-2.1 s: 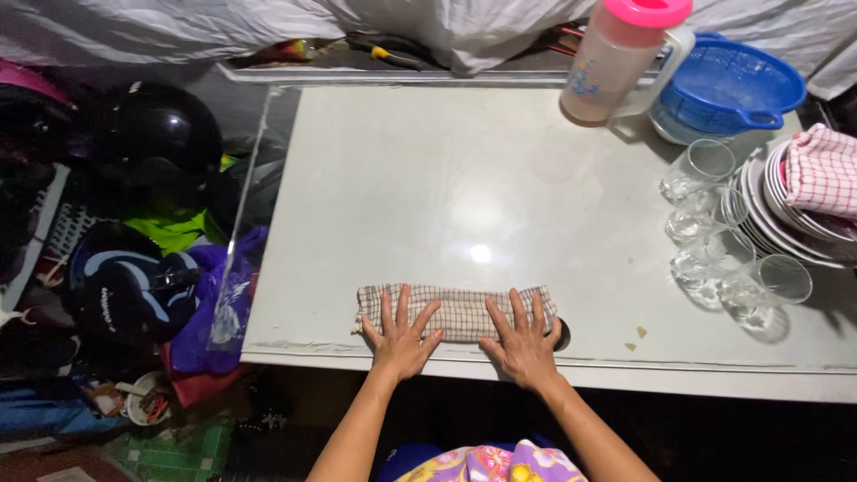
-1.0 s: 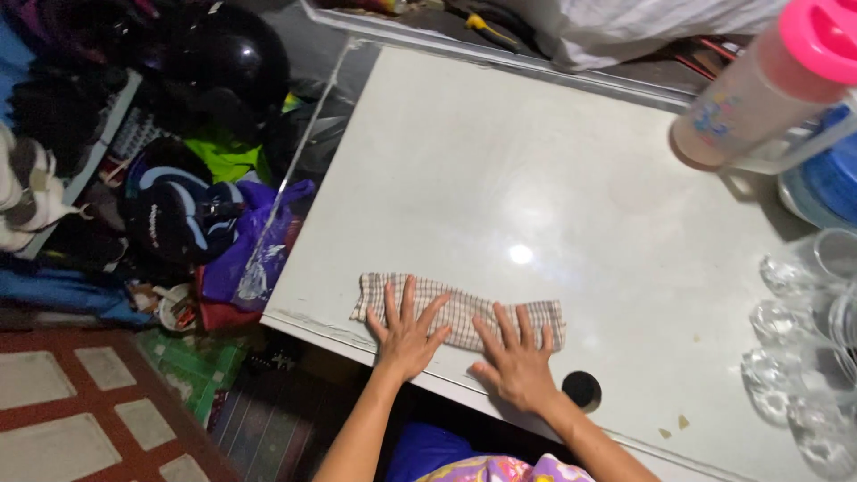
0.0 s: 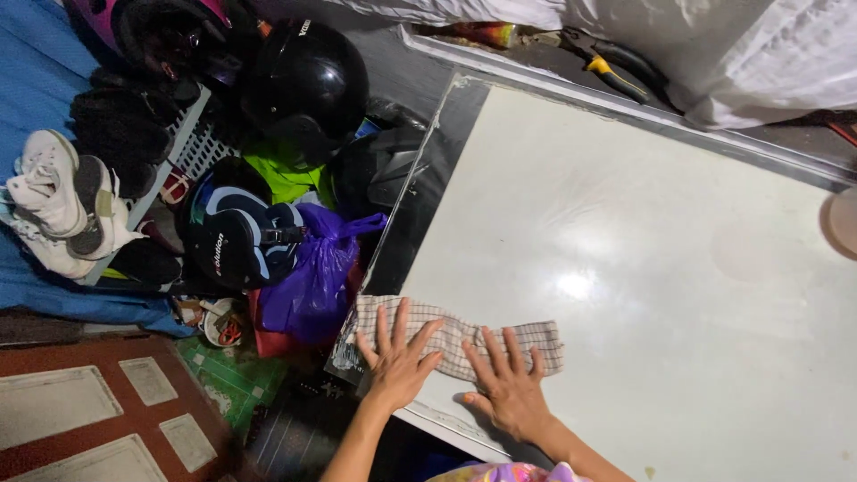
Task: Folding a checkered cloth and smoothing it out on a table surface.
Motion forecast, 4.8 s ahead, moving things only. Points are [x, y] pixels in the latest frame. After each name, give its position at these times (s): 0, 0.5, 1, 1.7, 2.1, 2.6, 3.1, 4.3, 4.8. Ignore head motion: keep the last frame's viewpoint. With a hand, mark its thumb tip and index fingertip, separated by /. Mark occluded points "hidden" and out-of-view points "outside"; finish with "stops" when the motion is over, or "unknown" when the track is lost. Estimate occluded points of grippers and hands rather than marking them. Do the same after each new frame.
brown and white checkered cloth: [458, 344] [478, 244] [474, 302] [471, 371] [472, 327] [504, 200] [512, 164] [500, 373] [565, 215]
left hand: [438, 356]/[440, 324] [463, 251]/[463, 223] [449, 315]/[452, 287] [450, 386]/[448, 350] [454, 332]/[453, 299] [487, 202]/[489, 174] [496, 170]/[496, 144] [487, 385]/[499, 354] [553, 223]/[562, 200]
right hand: [462, 394]/[468, 344] [483, 278]/[488, 241] [488, 349]/[492, 306] [498, 432]/[497, 385] [488, 379]/[490, 335] [511, 242]/[520, 210] [520, 201]/[530, 175] [508, 417]/[519, 375] [573, 240]/[580, 216]

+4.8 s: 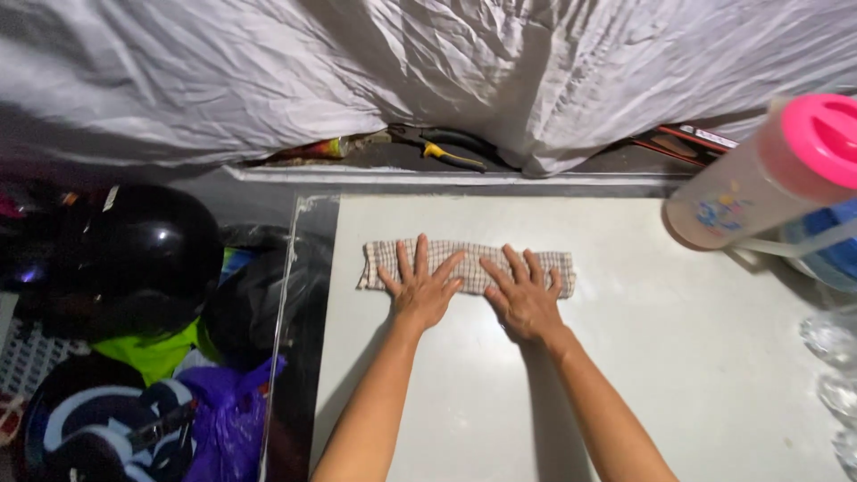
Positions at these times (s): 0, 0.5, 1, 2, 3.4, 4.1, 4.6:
brown and white checkered cloth: [469, 268] [467, 215] [487, 354] [526, 411] [568, 374] [596, 400] [597, 294]
left hand: [460, 281]/[462, 253] [460, 229]/[459, 206] [480, 380]/[479, 344] [529, 440]/[518, 394] [575, 405]/[566, 365] [584, 424]/[573, 381] [586, 308]/[577, 276]
right hand: [485, 291]/[483, 263] [485, 238]/[487, 210] [513, 395]/[514, 354] [553, 447]/[553, 400] [592, 404]/[594, 361] [626, 434]/[623, 387] [620, 317]/[623, 287]

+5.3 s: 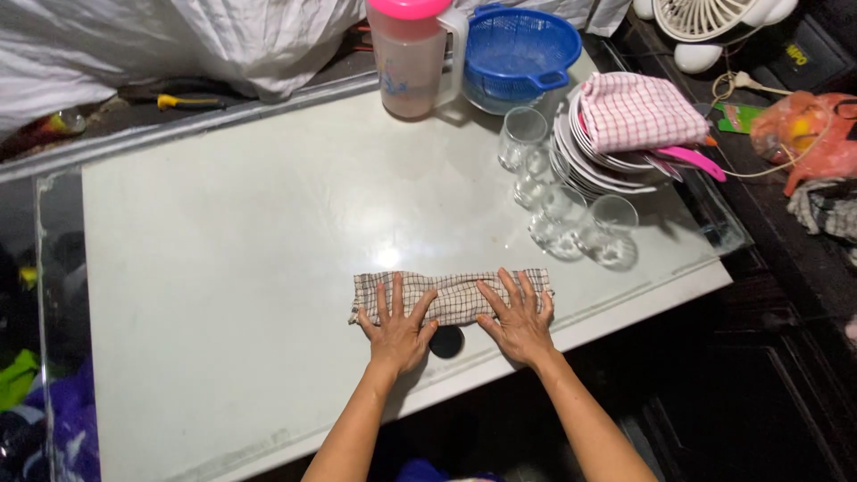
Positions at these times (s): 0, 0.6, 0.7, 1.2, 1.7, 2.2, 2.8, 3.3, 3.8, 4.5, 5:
brown and white checkered cloth: [453, 299] [446, 297] [442, 278] [430, 219] [399, 326] [397, 352] [380, 234] [376, 274] [356, 393] [332, 288] [321, 287]
left hand: [438, 322]/[433, 292] [431, 322]/[425, 293] [428, 300]/[421, 271] [416, 237]/[410, 215] [383, 351]/[375, 323] [405, 375]/[391, 341] [385, 247]/[374, 223] [379, 289]/[369, 264] [360, 408]/[347, 379] [332, 301]/[321, 277] [320, 299]/[310, 277]
right hand: [479, 320]/[481, 286] [472, 315]/[473, 279] [468, 296]/[470, 262] [449, 235]/[455, 208] [436, 358]/[433, 315] [426, 381]/[413, 344] [397, 250]/[392, 225] [397, 294]/[391, 266] [393, 419]/[374, 385] [355, 310]/[345, 283] [345, 309]/[335, 280]

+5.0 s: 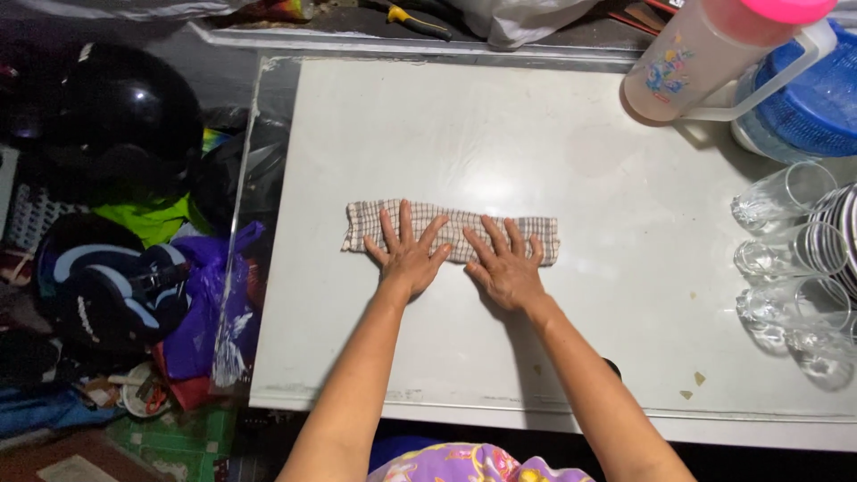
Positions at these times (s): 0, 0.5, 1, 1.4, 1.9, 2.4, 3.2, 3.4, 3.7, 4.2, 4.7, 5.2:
brown and white checkered cloth: [451, 234] [383, 337] [374, 297] [367, 238] [356, 296] [394, 352] [450, 235] [451, 233] [452, 280] [474, 352] [484, 280] [490, 239]
left hand: [448, 247]/[443, 218] [381, 343]/[373, 315] [369, 308]/[352, 276] [362, 246]/[347, 219] [349, 303]/[334, 277] [396, 361]/[368, 329] [451, 243]/[433, 210] [452, 244]/[433, 213] [453, 294]/[433, 260] [476, 378]/[463, 334] [486, 301]/[478, 263] [490, 260]/[485, 226]
right hand: [467, 267]/[466, 233] [412, 392]/[404, 346] [408, 342]/[392, 306] [393, 276]/[383, 244] [390, 347]/[378, 306] [442, 409]/[425, 369] [484, 270]/[483, 236] [483, 266]/[482, 233] [488, 313]/[486, 277] [517, 396]/[514, 356] [518, 318]/[521, 281] [517, 272]/[524, 239]

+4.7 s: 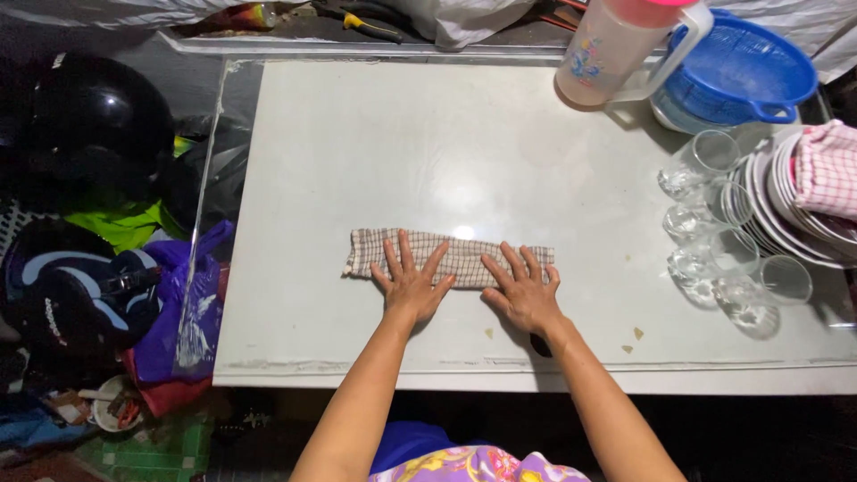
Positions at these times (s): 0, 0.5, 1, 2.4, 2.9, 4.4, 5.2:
brown and white checkered cloth: [451, 260] [455, 222] [466, 310] [488, 288] [521, 314] [496, 286] [464, 289]
left hand: [453, 278]/[444, 244] [455, 241]/[449, 211] [453, 336]/[453, 302] [483, 314]/[486, 280] [521, 348]/[525, 311] [489, 313]/[500, 283] [457, 311]/[462, 282]
right hand: [485, 293]/[486, 260] [482, 252]/[487, 222] [503, 340]/[505, 304] [510, 316]/[516, 283] [550, 347]/[559, 314] [514, 316]/[519, 284] [481, 322]/[485, 286]

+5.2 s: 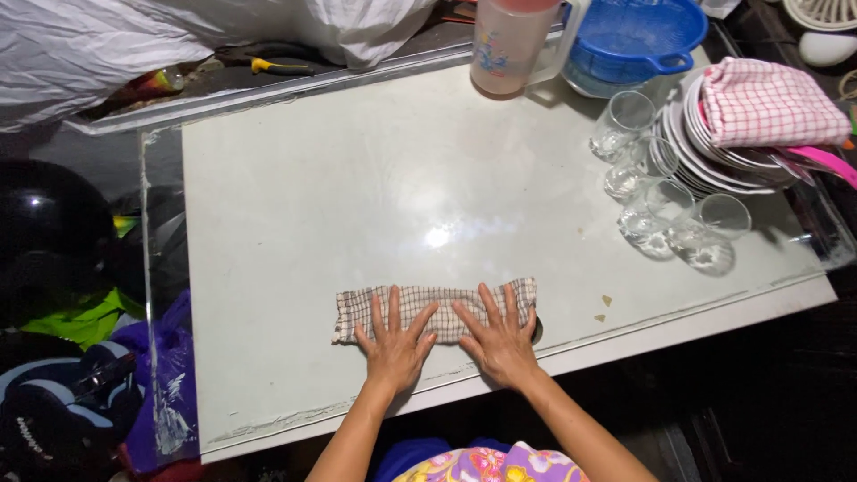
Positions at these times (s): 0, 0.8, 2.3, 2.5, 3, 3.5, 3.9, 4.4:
brown and white checkered cloth: [437, 313] [411, 299] [517, 302] [523, 296] [563, 291] [548, 302] [545, 301] [532, 286]
left hand: [434, 337]/[434, 306] [406, 323]/[405, 293] [504, 320]/[511, 294] [511, 312]/[518, 285] [550, 311]/[557, 284] [530, 331]/[531, 299] [531, 327]/[528, 296] [519, 313]/[512, 283]
right hand: [461, 342]/[457, 306] [435, 321]/[432, 286] [559, 319]/[560, 285] [567, 312]/[568, 277] [617, 301]/[622, 268] [584, 283]/[597, 247] [585, 294]/[590, 260] [568, 299]/[567, 264]

